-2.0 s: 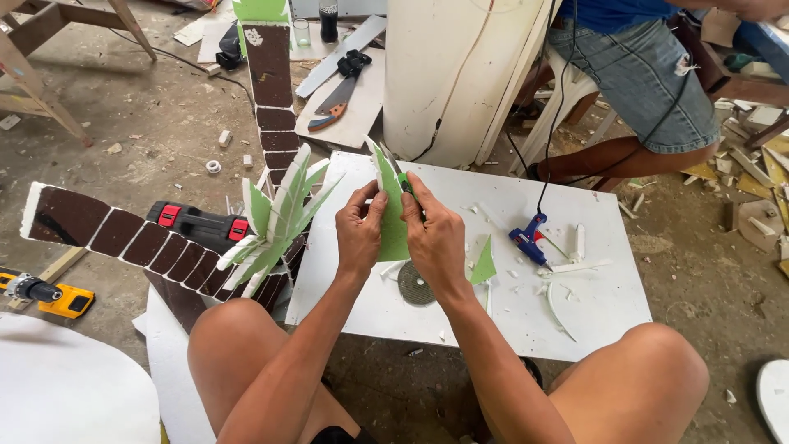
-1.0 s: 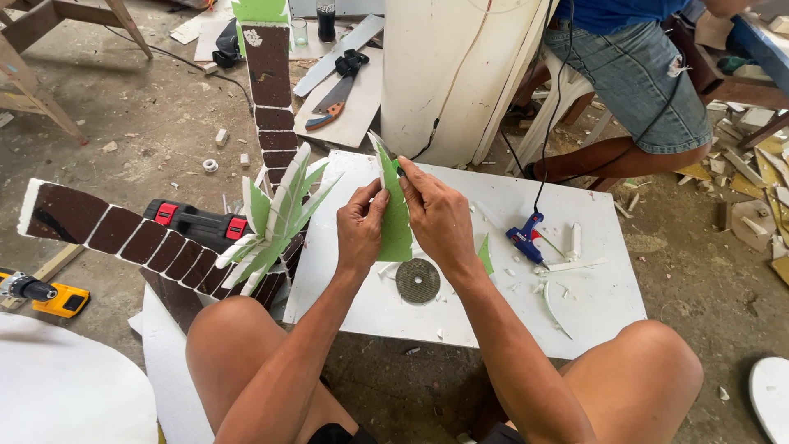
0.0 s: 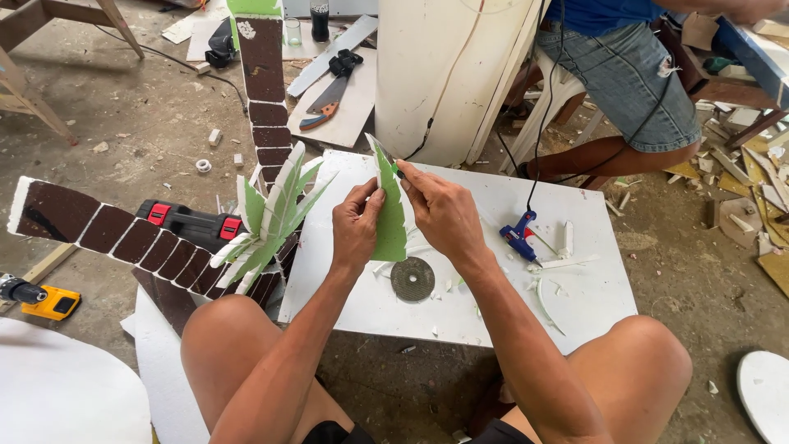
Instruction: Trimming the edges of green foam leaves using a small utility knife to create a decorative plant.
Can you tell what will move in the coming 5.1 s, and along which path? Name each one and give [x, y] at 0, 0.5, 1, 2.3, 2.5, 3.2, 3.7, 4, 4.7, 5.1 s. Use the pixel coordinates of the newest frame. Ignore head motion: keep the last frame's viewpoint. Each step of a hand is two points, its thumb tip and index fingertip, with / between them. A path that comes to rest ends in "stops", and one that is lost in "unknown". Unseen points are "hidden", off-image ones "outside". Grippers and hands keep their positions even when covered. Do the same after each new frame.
green foam leaf: [388, 205] [390, 206] [385, 202] [382, 185] [382, 185] [371, 182] [362, 181] [372, 186] [377, 173] [379, 173]
green utility knife: [398, 171] [401, 181] [400, 196] [405, 212] [402, 215] [393, 235] [386, 258] [425, 237] hidden hidden
left hand: [383, 189]/[383, 174] [384, 190]/[384, 176] [377, 184]/[375, 170] [375, 182]/[376, 179] [373, 181]/[374, 177] [361, 177]/[363, 175] [349, 177]/[351, 174] [364, 180]/[363, 177] [384, 189]/[383, 183] [386, 189]/[383, 184]
right hand: [406, 180]/[394, 158] [410, 191]/[397, 170] [408, 207]/[398, 186] [408, 221]/[406, 205] [407, 222]/[403, 206] [396, 247]/[392, 228] [387, 278]/[392, 253] [423, 253]/[423, 239] [391, 189]/[388, 161] [395, 182]/[392, 150]

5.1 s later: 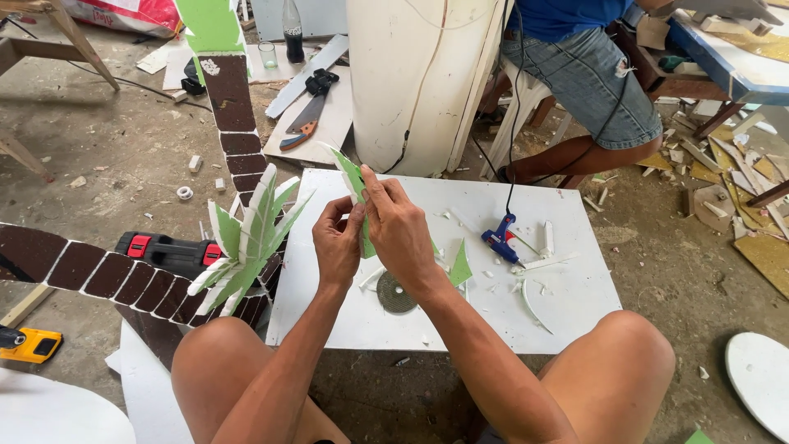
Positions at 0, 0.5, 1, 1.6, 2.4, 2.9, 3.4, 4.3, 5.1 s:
green foam leaf: [354, 189] [349, 182] [351, 182] [354, 193] [351, 198] [344, 199] [367, 202] [360, 211] [369, 207]
green utility knife: hidden hidden hidden hidden hidden [402, 266] [410, 207] [422, 233] [412, 228]
left hand: [362, 204]/[359, 199] [363, 204]/[361, 198] [363, 201]/[360, 198] [358, 200]/[355, 197] [345, 199]/[340, 195] [332, 195]/[330, 191] [361, 204]/[358, 199] [359, 196]/[353, 187] [371, 210]/[368, 201]
right hand: [368, 197]/[363, 166] [361, 202]/[354, 173] [366, 213]/[360, 180] [375, 236]/[371, 202] [379, 277]/[377, 244] [403, 291]/[404, 266] [378, 224]/[393, 216] [405, 237]/[409, 243] [390, 235]/[399, 235]

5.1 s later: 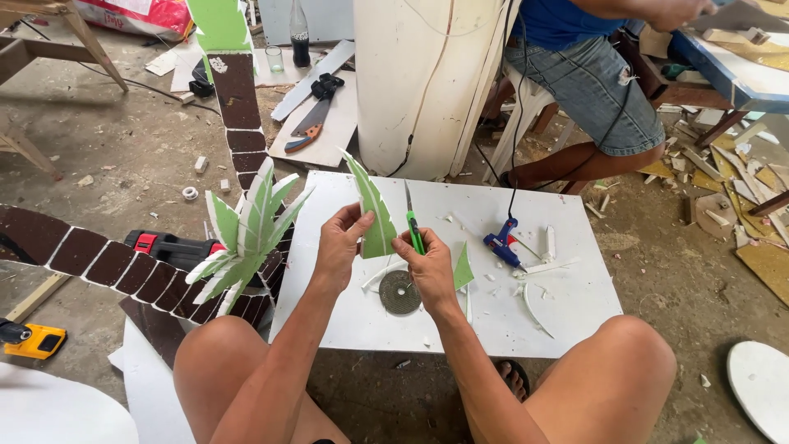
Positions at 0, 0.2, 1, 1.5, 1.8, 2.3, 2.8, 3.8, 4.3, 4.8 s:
green foam leaf: [372, 208] [371, 207] [363, 204] [362, 206] [357, 200] [358, 202] [358, 204] [354, 205] stops
green utility knife: [414, 229] [419, 215] [383, 226] [388, 220] [378, 211] [373, 225] [398, 223] [381, 251] [381, 221] [372, 229]
left hand: [375, 211]/[372, 202] [372, 209]/[371, 202] [365, 209]/[359, 200] [366, 205]/[361, 199] [367, 205]/[361, 199] [363, 204]/[356, 200] [351, 202]/[350, 199] [347, 204]/[343, 201] stops
right hand: [393, 236]/[402, 236] [414, 222]/[409, 225] [386, 248]/[384, 230] [393, 246]/[392, 222] [383, 235]/[382, 211] [381, 255]/[376, 225] [404, 240]/[402, 219] [389, 273]/[385, 252] [387, 248]/[384, 222] [381, 263]/[375, 232]

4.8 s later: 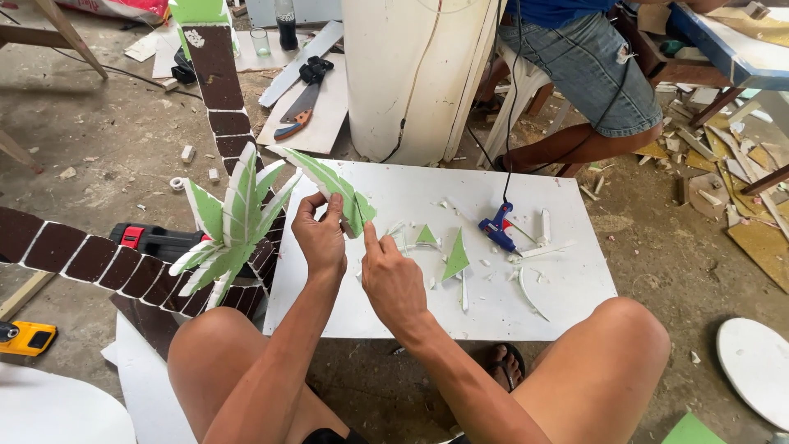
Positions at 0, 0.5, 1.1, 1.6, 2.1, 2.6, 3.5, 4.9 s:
green foam leaf: [340, 191] [344, 193] [344, 193] [346, 192] [343, 192] [340, 194] [343, 195] [367, 203]
green utility knife: [364, 220] [402, 219] [382, 226] [380, 223] [380, 232] [389, 232] [379, 242] [412, 217]
left hand: [336, 194]/[331, 195] [335, 194]/[332, 194] [335, 193]/[333, 191] [337, 193]/[333, 191] [334, 193]/[330, 191] [334, 195]/[329, 193] [338, 198]/[332, 197] [362, 205]/[356, 200]
right hand: [374, 254]/[368, 223] [403, 236]/[406, 214] [388, 234]/[381, 227] [390, 230]/[383, 222] [391, 238]/[385, 230] [399, 244]/[390, 237] [388, 253]/[382, 242] [413, 224]/[407, 222]

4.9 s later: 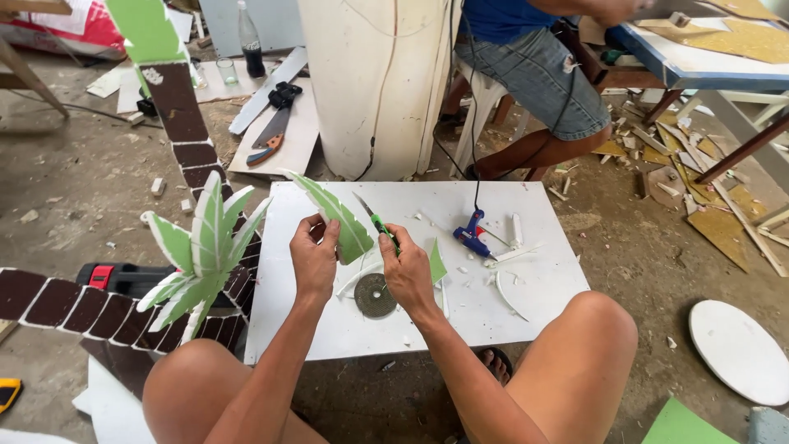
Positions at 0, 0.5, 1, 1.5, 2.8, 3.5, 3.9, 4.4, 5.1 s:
green foam leaf: [338, 217] [326, 209] [319, 210] [318, 211] [329, 210] [319, 205] stops
green utility knife: [381, 227] [367, 227] [349, 246] [375, 246] [380, 221] [356, 248] [369, 242] [349, 245] [371, 235]
left hand: [332, 220]/[327, 215] [326, 216]/[318, 213] [321, 214]/[313, 215] [316, 216]/[308, 214] [337, 221]/[335, 221] [325, 217]/[322, 218] stops
right hand: [382, 234]/[378, 232] [376, 239]/[370, 230] [356, 269]/[352, 245] [381, 270]/[379, 249] [364, 227]/[365, 228] [362, 258]/[355, 243] [376, 255]/[368, 241] [357, 266]/[352, 246] [378, 255]/[375, 236]

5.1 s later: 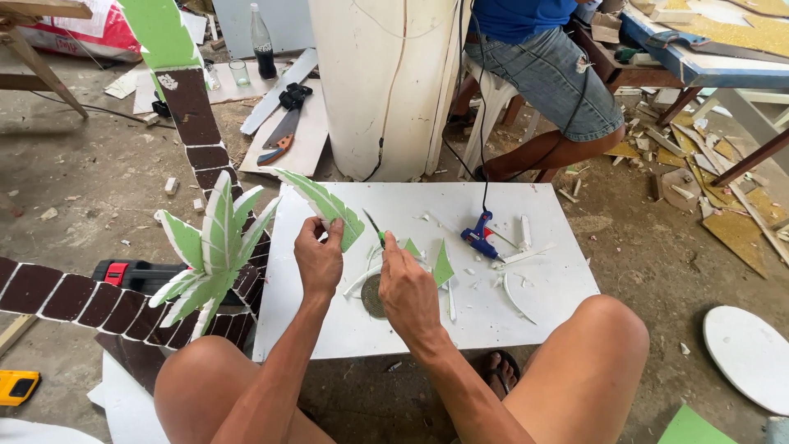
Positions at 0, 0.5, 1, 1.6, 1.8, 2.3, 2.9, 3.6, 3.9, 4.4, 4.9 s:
green foam leaf: [329, 207] [337, 207] [340, 211] [335, 206] [338, 202] [346, 203] [338, 202] [330, 204] [327, 204] [318, 207] [319, 206]
green utility knife: [380, 236] [393, 233] [387, 227] [391, 231] [400, 228] [424, 228] [388, 231] [373, 227] [373, 237] [369, 256] [364, 225]
left hand: [336, 219]/[332, 222] [341, 218]/[341, 217] [362, 221]/[350, 217] [357, 211]/[344, 209] [359, 209]/[347, 207] [365, 212]/[353, 210] [360, 210]/[349, 210] [352, 212]/[339, 212] [349, 212]/[336, 213] [341, 214]/[327, 222] [343, 211]/[327, 212]
right hand: [386, 256]/[384, 237] [382, 243]/[391, 225] [371, 236]/[385, 214] [392, 240]/[388, 231] [402, 240]/[398, 233] [429, 242]/[423, 235] [392, 243]/[390, 225] [380, 240]/[374, 221] [380, 253]/[374, 234] [371, 276]/[373, 250] [372, 245]/[367, 223]

